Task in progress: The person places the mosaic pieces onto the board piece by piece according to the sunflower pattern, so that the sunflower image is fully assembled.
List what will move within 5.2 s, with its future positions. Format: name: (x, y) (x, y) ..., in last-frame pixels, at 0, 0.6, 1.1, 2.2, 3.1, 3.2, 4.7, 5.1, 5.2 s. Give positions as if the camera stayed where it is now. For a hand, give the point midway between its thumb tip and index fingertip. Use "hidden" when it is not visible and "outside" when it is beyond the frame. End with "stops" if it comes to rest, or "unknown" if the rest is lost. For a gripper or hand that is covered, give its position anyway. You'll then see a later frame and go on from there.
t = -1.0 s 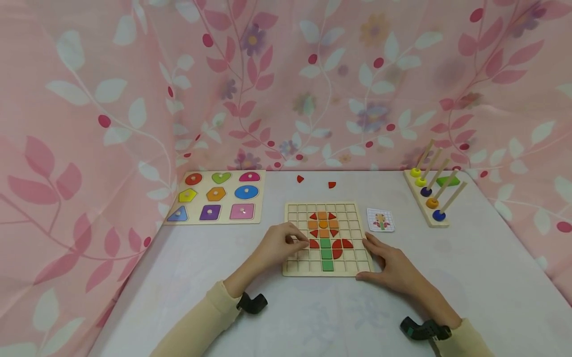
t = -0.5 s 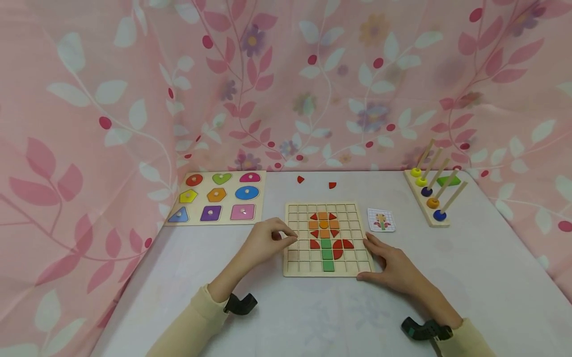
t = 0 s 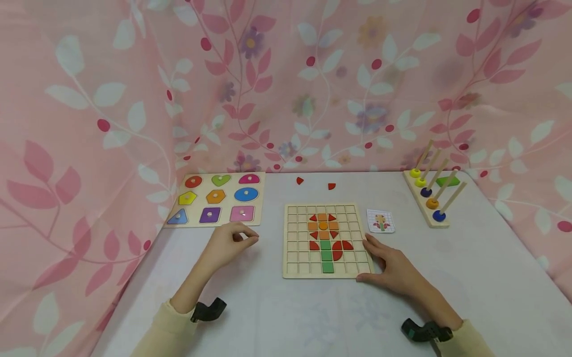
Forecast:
red quarter-circle mosaic piece: (299, 180) (299, 180) (299, 180) (299, 180) (303, 180) (303, 180) (301, 183) (302, 196) (301, 207)
left hand: (255, 241) (229, 231) (269, 209) (297, 181) (300, 180) (301, 181) (303, 185) (303, 200) (305, 211)

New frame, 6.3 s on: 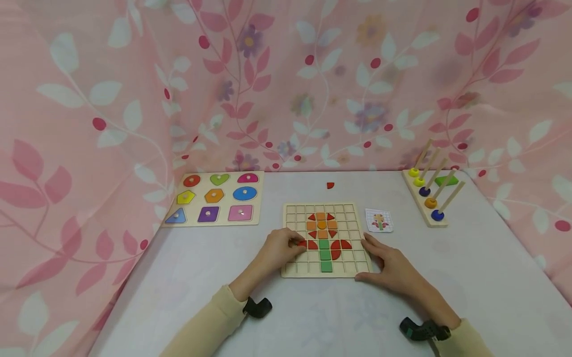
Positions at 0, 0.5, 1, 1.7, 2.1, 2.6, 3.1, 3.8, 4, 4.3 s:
left hand: (304, 248) (311, 246) (310, 246) (307, 231) (312, 202) (321, 187) (329, 185) (324, 183) stops

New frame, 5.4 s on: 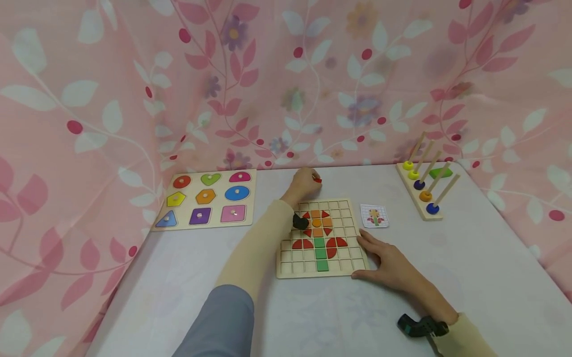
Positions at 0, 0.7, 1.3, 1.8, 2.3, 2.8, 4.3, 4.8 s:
red quarter-circle mosaic piece: (317, 179) (317, 180) (310, 196) (302, 235) (306, 253) stops
left hand: (318, 181) (315, 181) (310, 198) (300, 240) (305, 256) (308, 257) stops

